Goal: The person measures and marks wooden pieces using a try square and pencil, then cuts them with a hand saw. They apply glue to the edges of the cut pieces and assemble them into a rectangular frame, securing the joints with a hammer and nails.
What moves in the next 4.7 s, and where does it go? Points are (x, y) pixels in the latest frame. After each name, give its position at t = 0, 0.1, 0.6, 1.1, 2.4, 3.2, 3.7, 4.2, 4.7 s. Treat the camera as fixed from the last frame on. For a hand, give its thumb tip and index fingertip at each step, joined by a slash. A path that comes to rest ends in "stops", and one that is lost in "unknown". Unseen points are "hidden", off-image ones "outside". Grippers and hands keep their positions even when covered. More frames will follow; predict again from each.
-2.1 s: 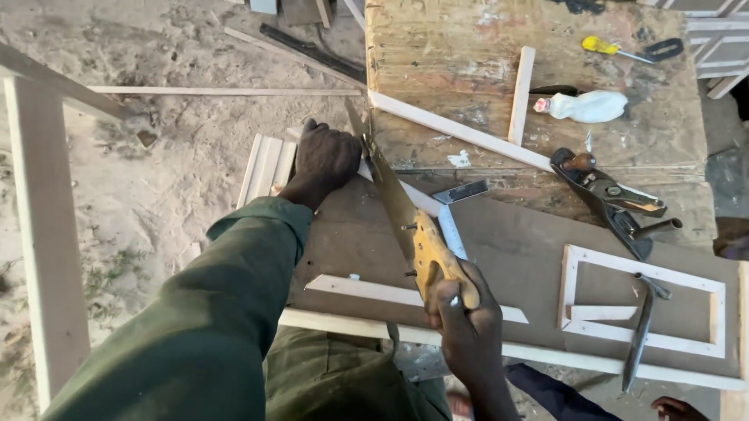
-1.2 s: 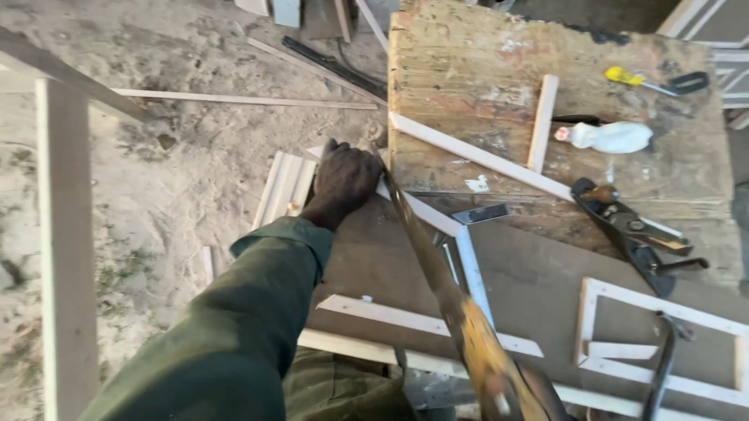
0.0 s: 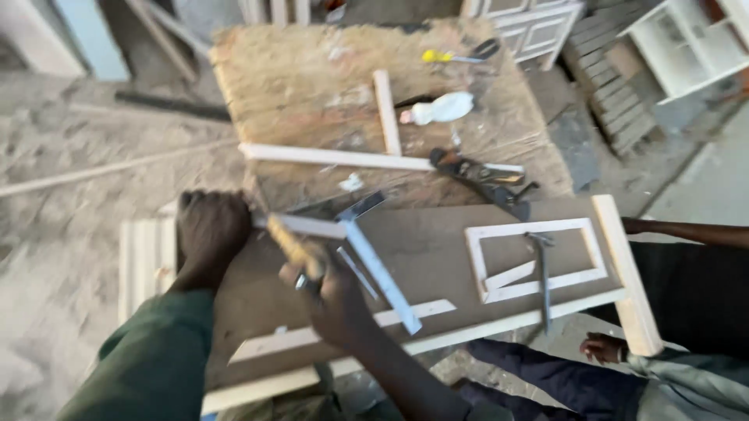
hand saw with wooden handle: (284, 237) (290, 235) (278, 215) (270, 206) (384, 308) (269, 207) (278, 218) (348, 285) (280, 223)
right hand: (292, 279)/(291, 252) (305, 276)/(290, 267) (300, 269)/(294, 252) (279, 252)/(284, 245) (414, 362)/(407, 351) (286, 239)/(287, 234) (316, 269)/(319, 254) (388, 334)/(381, 328) (306, 264)/(312, 255)

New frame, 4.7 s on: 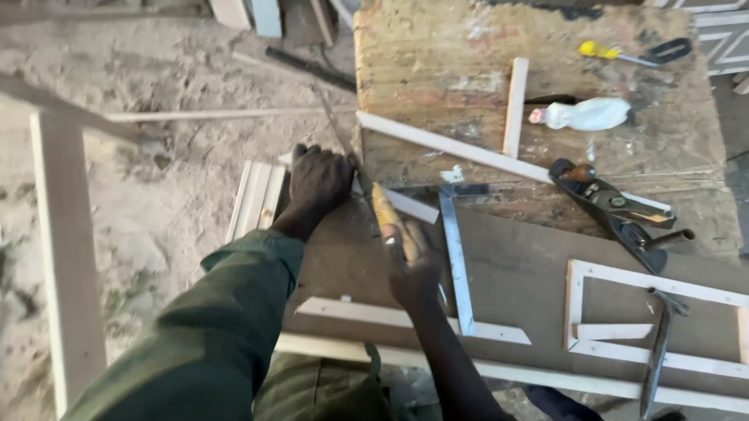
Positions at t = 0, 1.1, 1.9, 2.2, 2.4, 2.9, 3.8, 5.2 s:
hand saw with wooden handle: (370, 193) (403, 261) (442, 230) (571, 220) (544, 221) (538, 213) stops
short mitred wooden strip: (321, 174) (312, 174) (322, 175) (326, 179) (359, 230) (392, 327) (318, 273) (296, 262)
wooden strip offcut: (407, 206) (395, 191) (392, 165) stops
left hand: (346, 167)/(340, 177) (344, 167)/(338, 182) (338, 158)/(341, 173) (355, 162)/(347, 177) (388, 222)/(382, 220) (364, 341)/(355, 322) (327, 278)/(305, 262) (295, 298)/(290, 289)
right hand: (388, 239)/(395, 232) (433, 329)/(429, 319) (472, 308)/(477, 289) (561, 286)/(592, 272) (511, 306)/(531, 292) (406, 366)/(397, 373) outside (269, 277)/(304, 273)

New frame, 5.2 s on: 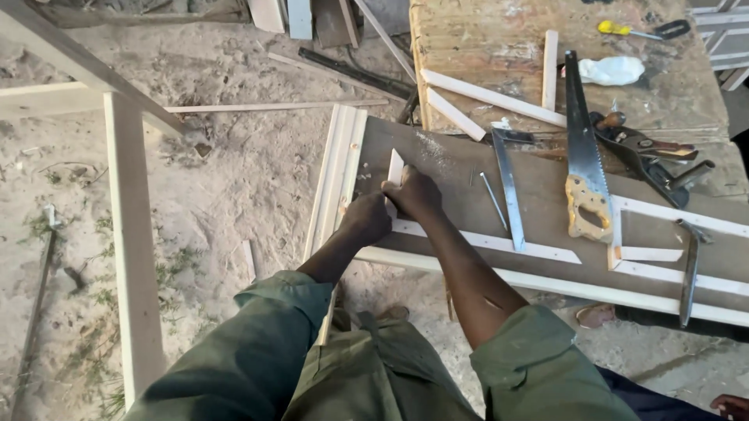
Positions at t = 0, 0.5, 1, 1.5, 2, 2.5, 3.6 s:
short mitred wooden strip: (394, 181) (396, 188) (394, 191) (396, 190) (397, 190) (403, 196) (414, 192)
metal try square: (507, 181) (509, 180) (499, 206) (424, 157) (422, 170) (426, 171) (437, 169)
left hand: (389, 217)/(382, 212) (399, 233)/(389, 227) (392, 222)/(384, 209) (390, 221)/(382, 214) (390, 223)/(383, 217) (405, 225)/(395, 233) (416, 212)/(402, 201)
right hand: (380, 186)/(404, 188) (508, 200)/(528, 198) (508, 212)/(514, 222) (460, 213)/(453, 200) (440, 215)/(438, 217) (445, 216)/(437, 222) (442, 218)/(432, 218)

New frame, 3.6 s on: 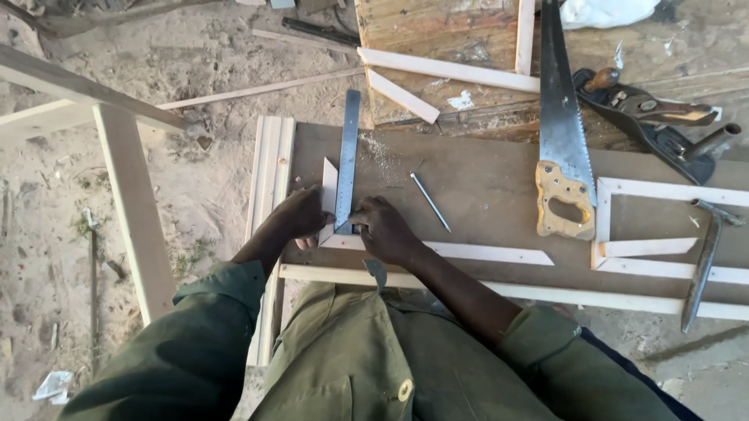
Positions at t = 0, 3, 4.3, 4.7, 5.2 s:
short mitred wooden strip: (329, 196) (267, 302) hidden hidden (309, 309)
metal try square: (348, 170) (343, 147) stops
metal hand plane: (647, 124) (465, 316) (276, 310) (252, 338) (309, 206)
left hand: (331, 219)/(319, 206) (275, 317)/(289, 318) (277, 277)/(296, 276) (300, 306)/(300, 309) (295, 306)/(324, 301)
right hand: (359, 224)/(351, 223) (489, 352)/(492, 410) (269, 350)/(279, 306) (260, 332)/(284, 335) (345, 193)/(351, 214)

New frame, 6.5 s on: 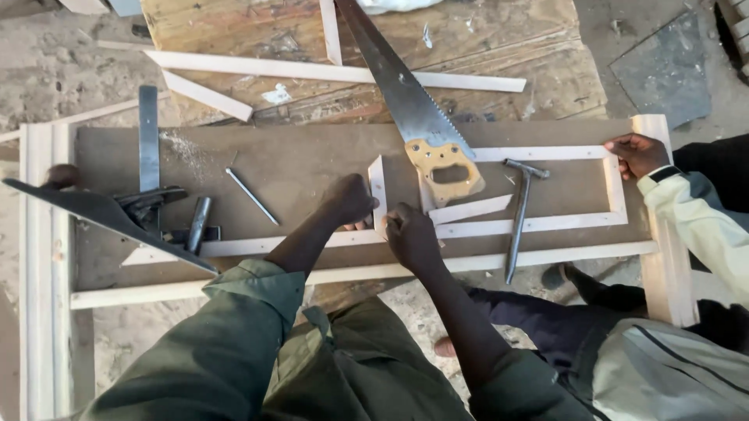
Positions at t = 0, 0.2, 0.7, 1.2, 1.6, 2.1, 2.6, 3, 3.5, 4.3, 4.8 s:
metal try square: (149, 158) (149, 158) (149, 158) (149, 158) (149, 158) (149, 158) (149, 158) (149, 158) (140, 160) (350, 171) (347, 167)
metal hand plane: (117, 219) (117, 219) (117, 219) (126, 225) (136, 229) (176, 169) (292, 65) (298, 50) (298, 50) (298, 50) (296, 41)
left hand: (377, 203)/(370, 216) (371, 202)/(364, 206) (290, 235)/(289, 220) (179, 173)/(175, 169) (163, 206)/(146, 184) (212, 132)/(193, 128) (334, 45)/(331, 30) (169, 200)/(160, 189) (201, 241)/(198, 211) (313, 204)/(312, 201) (325, 86)/(322, 85)
right hand: (388, 221)/(389, 220) (385, 223)/(386, 222) (377, 232)/(378, 233) (364, 227)/(384, 229) (363, 227)/(384, 229) (367, 225)/(386, 230) (371, 220)/(386, 227) (367, 224)/(384, 229) (368, 224)/(387, 230) (384, 225)/(390, 227) (364, 224)/(384, 235)

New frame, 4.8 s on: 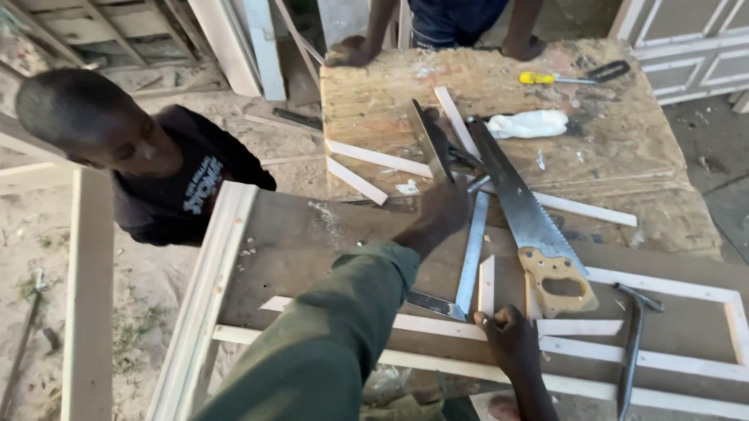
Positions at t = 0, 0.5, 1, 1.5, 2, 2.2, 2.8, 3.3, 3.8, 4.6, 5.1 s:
short mitred wooden strip: (487, 289) (485, 292) (483, 293) (486, 293) (487, 294) (485, 298) (490, 300) (499, 289) (516, 281) (463, 331) (435, 342)
metal try square: (472, 260) (472, 260) (469, 267) (472, 266) (472, 261) (470, 266) (474, 266) (480, 246) (482, 243) (461, 245) (461, 245)
metal hand plane: (440, 152) (430, 134) (425, 129) stops
white plastic glue bottle: (527, 124) (527, 124) (527, 124) (527, 124) (527, 124) (527, 124) (527, 124) (527, 124) (566, 106) (582, 251) (515, 270)
left hand: (466, 192)/(461, 190) (439, 198)/(440, 190) (457, 311)/(460, 309) (451, 310)/(458, 311) (453, 310)/(459, 312) (453, 312)/(459, 314) (459, 312)/(462, 313) (502, 304)/(484, 295) (516, 297)/(499, 290) (455, 318)/(471, 328) (428, 332)/(442, 337)
right hand: (478, 318)/(496, 334) (483, 316)/(495, 330) (486, 320)/(493, 327) (483, 319)/(490, 316) (490, 314)/(492, 316) (487, 318)/(490, 319) (501, 306)/(500, 306) (564, 135)/(553, 149) (570, 107)/(566, 110) (587, 249)/(574, 239) (505, 281)/(509, 263)

